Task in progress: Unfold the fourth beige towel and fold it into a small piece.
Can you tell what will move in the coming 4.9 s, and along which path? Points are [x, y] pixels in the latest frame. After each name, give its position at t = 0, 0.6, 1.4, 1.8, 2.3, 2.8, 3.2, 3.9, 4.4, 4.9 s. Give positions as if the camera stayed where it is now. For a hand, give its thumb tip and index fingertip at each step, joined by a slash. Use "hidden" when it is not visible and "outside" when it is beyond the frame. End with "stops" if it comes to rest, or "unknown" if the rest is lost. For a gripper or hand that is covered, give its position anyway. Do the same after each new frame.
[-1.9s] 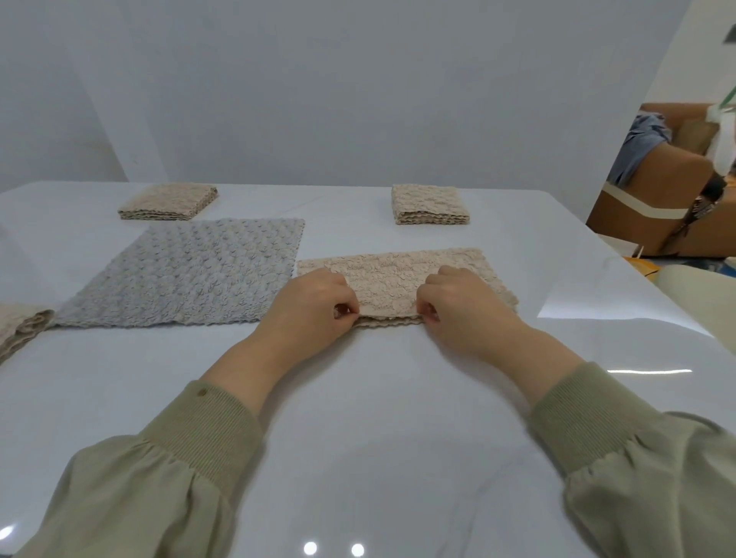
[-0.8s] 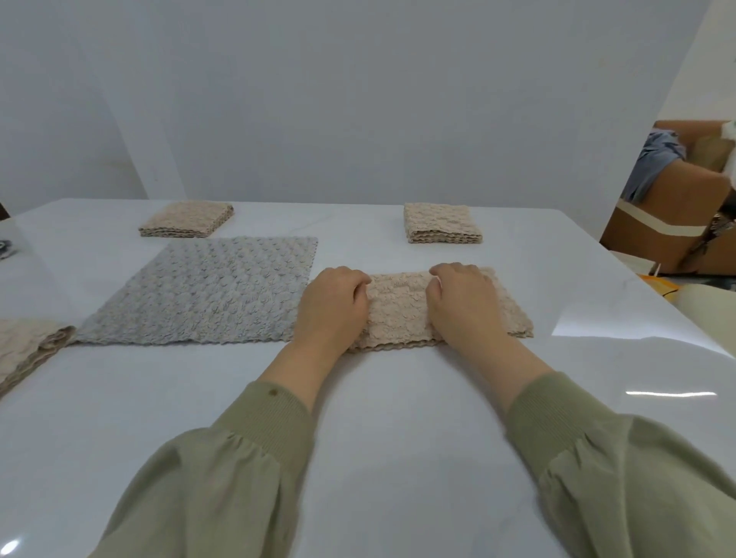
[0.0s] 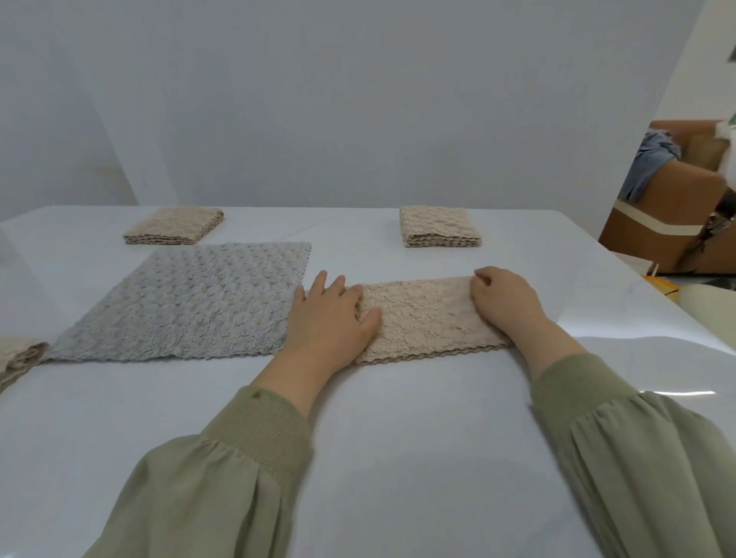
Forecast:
beige textured towel: [412, 319] [415, 317] [420, 316] [407, 315] [437, 387] [429, 396] [433, 398] [431, 394] [427, 391] [390, 304]
left hand: [376, 302]/[360, 276] [404, 328]/[390, 289] [404, 327]/[388, 288] [361, 299]/[342, 271] [376, 296]/[355, 342] [351, 291]/[341, 258] [382, 316]/[360, 283] [382, 305]/[341, 267] [354, 294]/[358, 288] [335, 256]/[345, 249]
right hand: [479, 277]/[474, 272] [484, 287]/[489, 274] [482, 265]/[493, 276] [421, 250]/[400, 248] [410, 248]/[381, 255] [426, 276]/[427, 258] [432, 279]/[436, 301] [424, 294]/[425, 269] [427, 286]/[431, 291] [430, 244]/[414, 232]

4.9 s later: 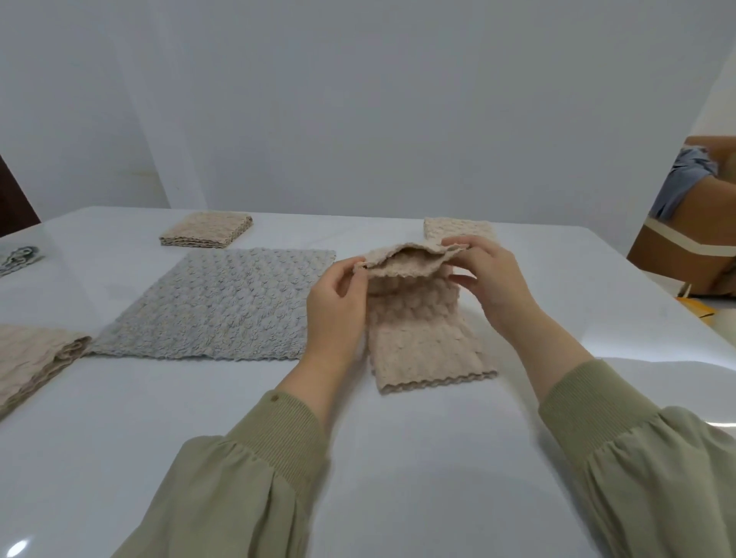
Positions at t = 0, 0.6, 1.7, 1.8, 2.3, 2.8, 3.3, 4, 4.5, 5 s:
beige textured towel: [416, 316] [425, 327] [432, 332] [433, 331] [426, 329] [425, 334] [409, 335] [398, 335] stops
left hand: [364, 267]/[375, 260] [391, 332]/[382, 303] [416, 349]/[414, 340] [425, 363]/[418, 351] [425, 369]/[417, 351] [404, 370]/[400, 365] [396, 374]/[401, 375] [372, 283]/[364, 284] [359, 300]/[343, 290] [371, 304]/[336, 277]
right hand: [458, 258]/[443, 246] [470, 307]/[466, 302] [472, 334]/[463, 334] [476, 340]/[465, 334] [486, 355]/[478, 354] [480, 359]/[469, 361] [430, 306]/[418, 298] [401, 326]/[399, 293] [402, 327]/[405, 292] [400, 328]/[409, 291]

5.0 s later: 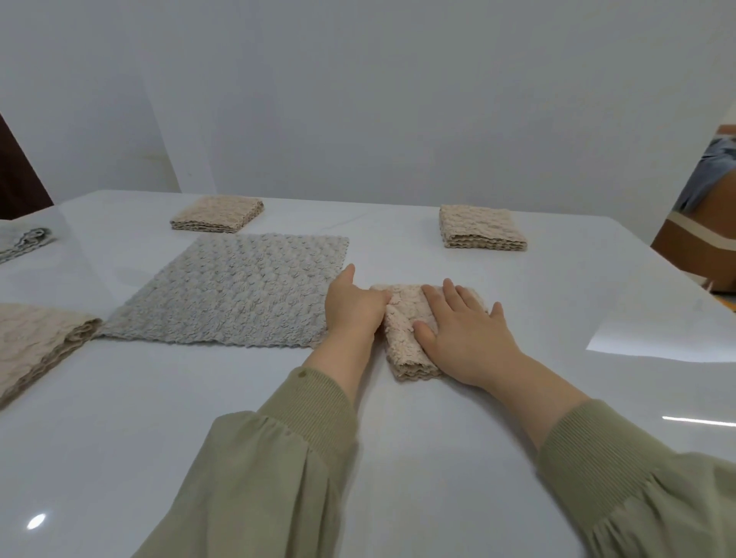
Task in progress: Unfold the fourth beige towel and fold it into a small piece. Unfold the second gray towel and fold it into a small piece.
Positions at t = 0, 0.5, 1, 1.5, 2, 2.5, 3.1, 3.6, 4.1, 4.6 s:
beige textured towel: [414, 322] [418, 328] [438, 323] [497, 320] [519, 314] [611, 316] [626, 306] [638, 296] [648, 304] [648, 304]
left hand: [386, 292]/[349, 263] [400, 312]/[393, 286] [419, 309]/[395, 279] [494, 302]/[473, 268] [505, 299]/[488, 273] [605, 301]/[581, 274] [621, 332]/[604, 303] [616, 325]/[610, 295] [525, 320]/[518, 293] [344, 304]/[332, 285]
right hand: [416, 317]/[426, 280] [436, 307]/[432, 280] [481, 290]/[489, 304] [552, 282]/[543, 280] [561, 314]/[558, 292] [685, 320]/[673, 300] [665, 337]/[664, 295] [674, 313]/[664, 285] [575, 309]/[567, 273] [422, 305]/[431, 282]

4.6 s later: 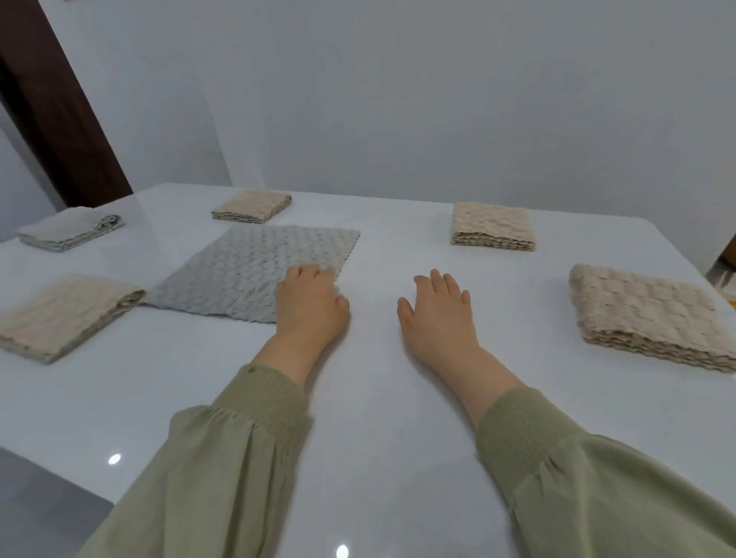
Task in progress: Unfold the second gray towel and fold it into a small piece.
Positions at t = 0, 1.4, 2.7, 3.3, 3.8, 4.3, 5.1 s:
gray textured towel: [255, 270] [366, 331] [392, 364] [395, 365] [396, 361] [394, 323] [399, 307]
left hand: [337, 291]/[331, 274] [330, 321]/[342, 314] [306, 279]/[308, 268] [303, 281]/[305, 274] [305, 264]/[297, 278] [296, 241]/[309, 238] [290, 285]/[294, 276]
right hand: [405, 297]/[420, 276] [436, 300]/[446, 323] [449, 286]/[449, 298] [451, 295]/[450, 260] [451, 265]/[450, 281] [463, 247]/[457, 245] [493, 290]/[497, 277]

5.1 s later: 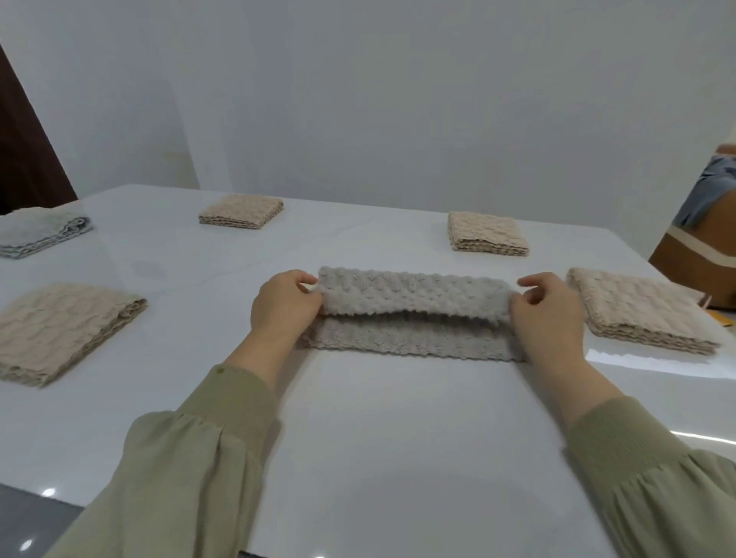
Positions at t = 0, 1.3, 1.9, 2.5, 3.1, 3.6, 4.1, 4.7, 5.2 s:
left hand: [315, 291]/[316, 282] [370, 334]/[380, 337] [371, 340]/[381, 346] [409, 308]/[406, 295] [445, 327]/[416, 289] [447, 330]/[417, 290] [434, 323]/[415, 290] [347, 311]/[359, 306] [320, 337]/[329, 336]
right hand: [518, 291]/[519, 279] [483, 339]/[471, 343] [483, 345]/[470, 350] [534, 311]/[545, 341] [528, 332]/[546, 350] [529, 346]/[556, 356] [475, 309]/[476, 292] [405, 301]/[405, 283] [409, 299]/[406, 297]

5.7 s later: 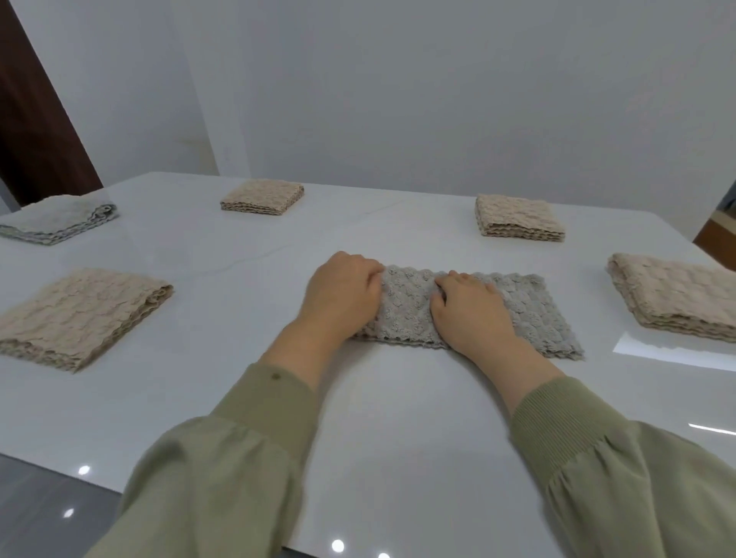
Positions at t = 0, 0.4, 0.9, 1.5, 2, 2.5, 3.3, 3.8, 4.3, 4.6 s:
gray textured towel: [443, 308] [441, 309] [454, 311] [453, 311] [454, 324] [439, 387] [433, 364] [437, 365] stops
left hand: [375, 268]/[384, 268] [406, 291]/[390, 265] [403, 266]/[392, 246] [449, 300]/[432, 284] [421, 278]/[395, 293] [428, 291]/[424, 297] [424, 294]/[411, 269] [458, 343]/[444, 296] [462, 344]/[446, 302] [482, 389]/[470, 330]
right hand: [439, 287]/[437, 287] [446, 289]/[451, 268] [545, 272]/[539, 275] [529, 286]/[530, 273] [526, 266]/[509, 236] [457, 267]/[439, 229] [468, 283]/[478, 296] [483, 307]/[499, 345] [480, 323]/[504, 347] [482, 343]/[509, 371]

